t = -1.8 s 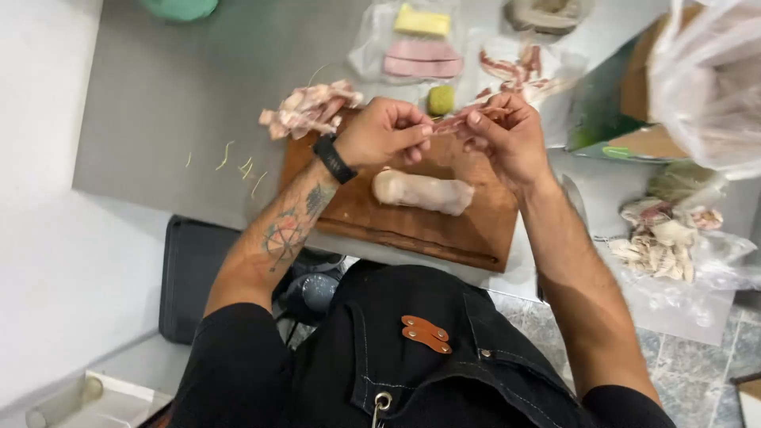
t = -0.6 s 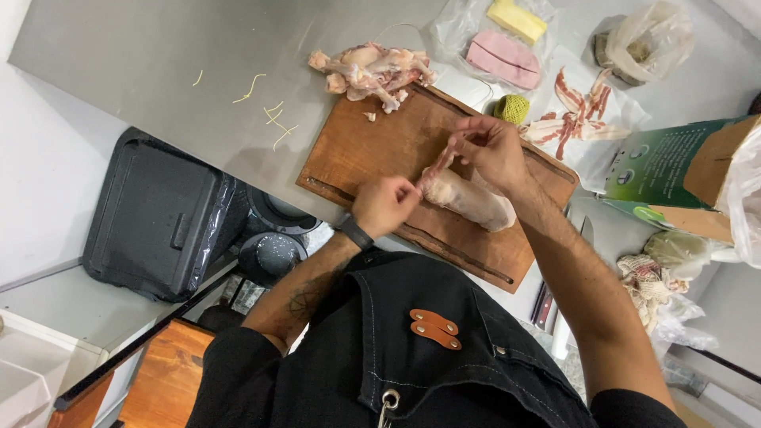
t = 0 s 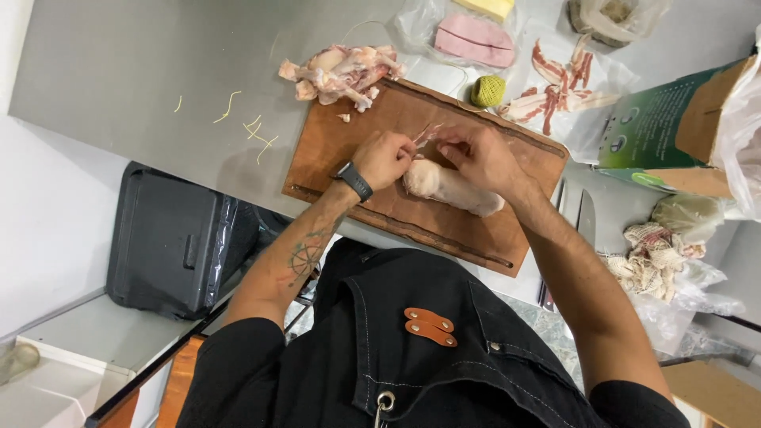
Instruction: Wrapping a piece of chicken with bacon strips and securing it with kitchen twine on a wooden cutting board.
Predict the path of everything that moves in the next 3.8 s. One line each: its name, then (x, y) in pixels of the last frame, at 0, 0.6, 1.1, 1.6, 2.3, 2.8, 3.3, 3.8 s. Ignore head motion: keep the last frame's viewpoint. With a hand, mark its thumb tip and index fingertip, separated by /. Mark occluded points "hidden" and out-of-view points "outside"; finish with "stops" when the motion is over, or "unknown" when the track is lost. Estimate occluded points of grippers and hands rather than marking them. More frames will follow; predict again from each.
long bacon strip: (423, 138) (399, 160) (390, 179) (418, 185) (404, 193) (377, 179) (344, 182) (349, 175)
left hand: (409, 160)/(415, 153) (390, 158)/(390, 143) (400, 204)/(395, 173) (407, 198)/(414, 189) (399, 216)/(402, 223) (347, 200)/(347, 206) (294, 196)/(299, 206) (337, 189)/(334, 180)
right hand: (439, 153)/(433, 139) (397, 152)/(392, 142) (386, 183)/(383, 165) (441, 162)/(439, 130) (407, 160)/(410, 131) (406, 157)/(414, 138) (527, 240)/(535, 231) (542, 284)/(571, 267)

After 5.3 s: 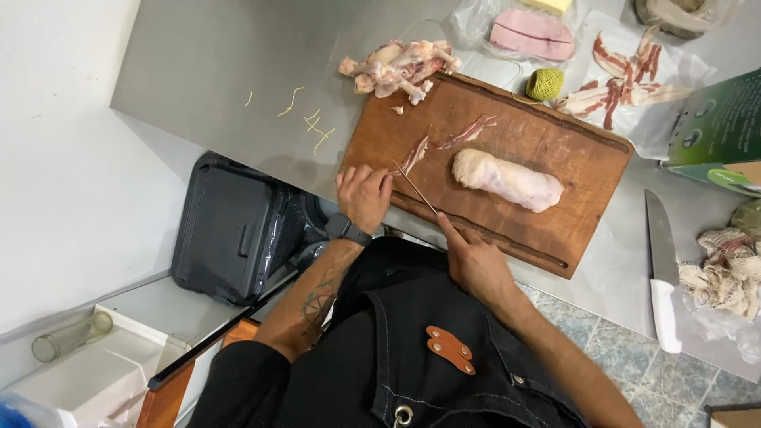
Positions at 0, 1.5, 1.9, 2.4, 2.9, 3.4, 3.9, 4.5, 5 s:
thin knife with dark red handle: (430, 207) (602, 262) stops
long bacon strip: (391, 174) (466, 177) (485, 171) (488, 170) (503, 141) (475, 148) (457, 157) (474, 171) (469, 172)
left hand: (391, 173)/(387, 170) (476, 201)/(470, 166) (482, 193)/(480, 152) (490, 182)/(493, 156) (498, 157)/(496, 140) (462, 143)/(456, 132) (449, 164)/(452, 157) (466, 173)/(479, 160) (456, 188)/(456, 180)
right hand: (453, 244)/(438, 214) (525, 206)/(536, 195) (486, 185)/(486, 162) (493, 171)/(494, 169) (491, 161)/(497, 141) (484, 156)/(474, 148) (472, 149)/(454, 142) (484, 176)/(465, 170) (468, 160)/(472, 158)

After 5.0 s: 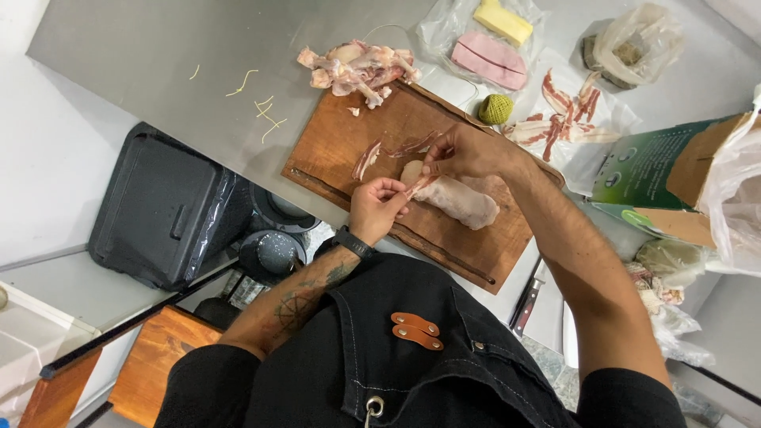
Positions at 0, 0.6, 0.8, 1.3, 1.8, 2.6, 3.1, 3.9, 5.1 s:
short bacon piece: (369, 158) (369, 158) (369, 158) (369, 158) (369, 158) (369, 158) (396, 159) (411, 170) (414, 170)
left hand: (405, 197)/(406, 190) (405, 197)/(407, 190) (410, 198)/(412, 190) (405, 200)/(408, 193) (402, 196)/(404, 192) (361, 155)/(369, 163) (395, 170)/(399, 162) (402, 193)/(389, 186) (406, 161)/(412, 138)
right hand: (418, 173)/(422, 171) (416, 164)/(418, 161) (420, 162)/(422, 159) (416, 164)/(417, 158) (410, 202)/(421, 159) (407, 152)/(407, 131) (403, 156)/(405, 140) (426, 148)/(419, 144) (423, 148)/(428, 143)

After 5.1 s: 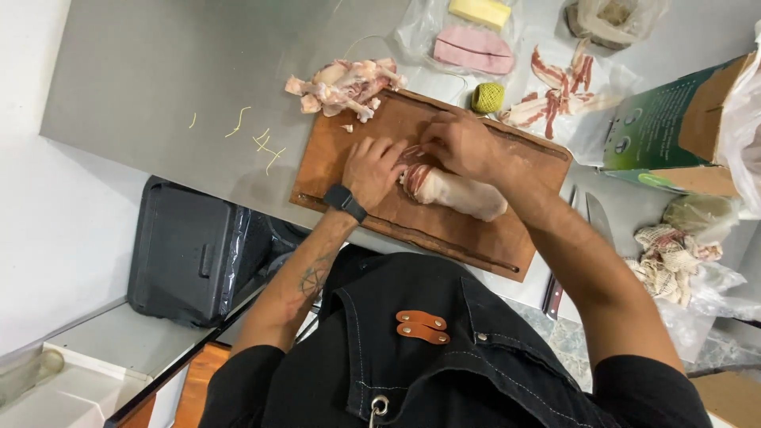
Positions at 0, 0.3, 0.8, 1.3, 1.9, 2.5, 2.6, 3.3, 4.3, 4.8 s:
thin ragged bacon strip: (414, 152) (416, 139) (424, 138) (419, 153) (449, 197) (448, 203) (437, 205) (442, 220) (425, 186) (427, 185)
left hand: (405, 166)/(406, 143) (403, 150)/(405, 148) (411, 142)/(414, 153) (428, 172)/(427, 171) (449, 212)/(445, 210) (439, 201)/(439, 194) (423, 189)/(430, 188) (434, 232)/(438, 204) (416, 208)/(410, 199) (416, 207)/(411, 203)
right hand: (419, 152)/(422, 146) (423, 120)/(430, 144) (417, 147)/(413, 138) (431, 158)/(423, 158) (448, 191)/(446, 196) (448, 208)/(443, 202) (444, 216)/(444, 206) (448, 217)/(442, 210) (429, 171)/(430, 163) (446, 180)/(435, 167)

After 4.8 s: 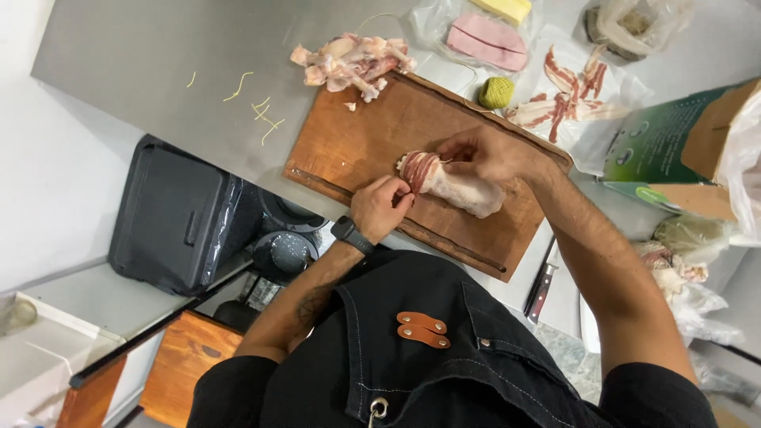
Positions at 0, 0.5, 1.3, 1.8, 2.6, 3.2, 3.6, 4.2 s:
left hand: (411, 195)/(406, 191) (423, 195)/(434, 156) (422, 199)/(437, 129) (425, 196)/(432, 152) (401, 186)/(430, 136) (411, 193)/(435, 128) (411, 193)/(427, 147) (412, 200)/(418, 136)
right hand: (444, 170)/(435, 156) (444, 162)/(439, 153) (438, 158)/(437, 141) (431, 159)/(435, 146) (422, 202)/(433, 151) (422, 184)/(442, 130) (414, 191)/(433, 148) (484, 164)/(510, 143)

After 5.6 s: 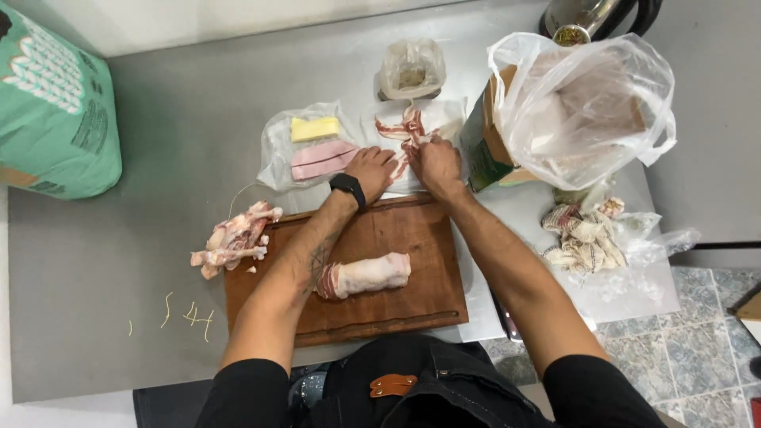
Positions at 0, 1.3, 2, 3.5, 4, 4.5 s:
wide streaky bacon strip: (410, 155) (336, 284) (339, 278) hidden (341, 279) (341, 279)
left hand: (393, 180)/(397, 164) (345, 303)/(340, 294) (344, 298)/(335, 314) (357, 302)/(350, 264) (354, 311)/(335, 262) (382, 184)/(380, 177)
right hand: (410, 159)/(420, 154) (333, 277)/(324, 264) (329, 264)/(325, 253) (366, 289)/(350, 240) (400, 133)/(402, 128) (421, 143)/(416, 130)

